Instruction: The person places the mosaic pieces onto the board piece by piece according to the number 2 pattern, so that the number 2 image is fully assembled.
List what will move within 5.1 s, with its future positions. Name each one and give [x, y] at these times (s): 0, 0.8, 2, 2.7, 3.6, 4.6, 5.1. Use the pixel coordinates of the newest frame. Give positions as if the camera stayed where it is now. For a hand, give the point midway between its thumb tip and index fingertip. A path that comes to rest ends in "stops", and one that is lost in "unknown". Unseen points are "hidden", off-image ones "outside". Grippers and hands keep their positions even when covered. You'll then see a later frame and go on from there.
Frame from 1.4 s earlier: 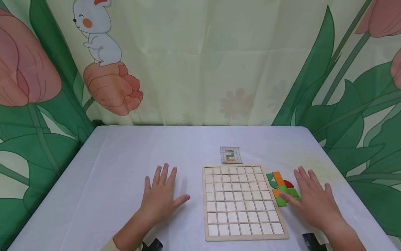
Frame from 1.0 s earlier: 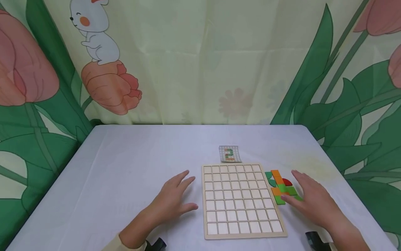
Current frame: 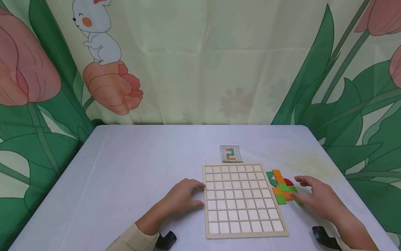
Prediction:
light green square tile: [300, 201] [300, 201] [301, 200] [302, 198] [286, 188] [258, 176] [246, 174]
right hand: [295, 188] [297, 188] [302, 199] [303, 198] [290, 189] [259, 176] [247, 175]

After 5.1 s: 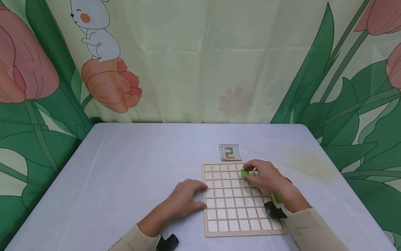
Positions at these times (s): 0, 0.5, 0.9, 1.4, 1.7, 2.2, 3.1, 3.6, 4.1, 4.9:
light green square tile: [245, 173] [234, 172] [229, 174] [227, 174] stops
right hand: [246, 173] [235, 172] [229, 173] [227, 173] [227, 173] [228, 174] [230, 175] [239, 176] [252, 174] [273, 179]

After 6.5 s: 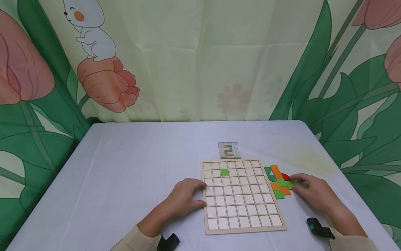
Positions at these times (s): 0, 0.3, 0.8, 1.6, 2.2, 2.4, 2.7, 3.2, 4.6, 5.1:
light green square tile: [290, 184] [290, 183] [290, 183] [293, 181] [294, 180] [294, 181] [293, 181] [293, 181] [280, 171] [266, 167]
right hand: [294, 184] [294, 183] [292, 183] [294, 183] [296, 182] [297, 182] [297, 182] [297, 182] [282, 172] [269, 167]

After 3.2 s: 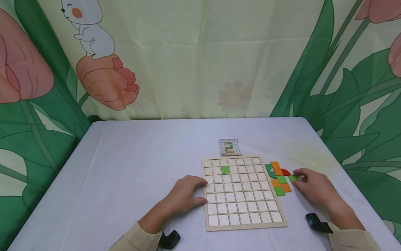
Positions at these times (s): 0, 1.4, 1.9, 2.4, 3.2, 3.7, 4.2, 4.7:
light green square tile: [293, 178] [280, 169] [267, 165] [253, 161] [238, 166] [237, 167] [235, 167] [234, 167]
right hand: [297, 179] [282, 169] [269, 164] [255, 161] [239, 164] [238, 166] stops

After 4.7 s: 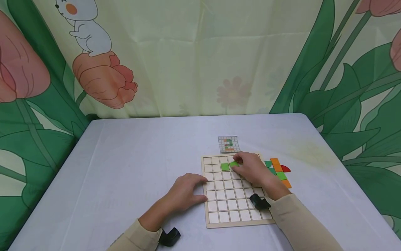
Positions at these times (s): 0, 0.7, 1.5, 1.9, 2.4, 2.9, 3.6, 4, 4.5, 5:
right hand: [235, 163] [234, 164] [239, 159] [250, 155] [269, 153] [284, 158] [288, 168] stops

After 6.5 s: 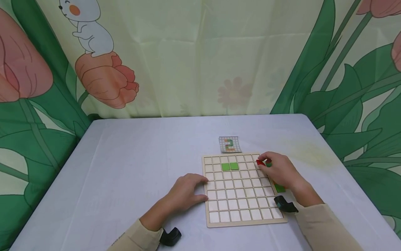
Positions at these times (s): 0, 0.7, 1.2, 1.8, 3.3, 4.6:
red quarter-circle tile: [259, 162] [250, 163] [246, 163] [243, 165] stops
right hand: [261, 164] [251, 163] [247, 164] [243, 166] [244, 169] [274, 160]

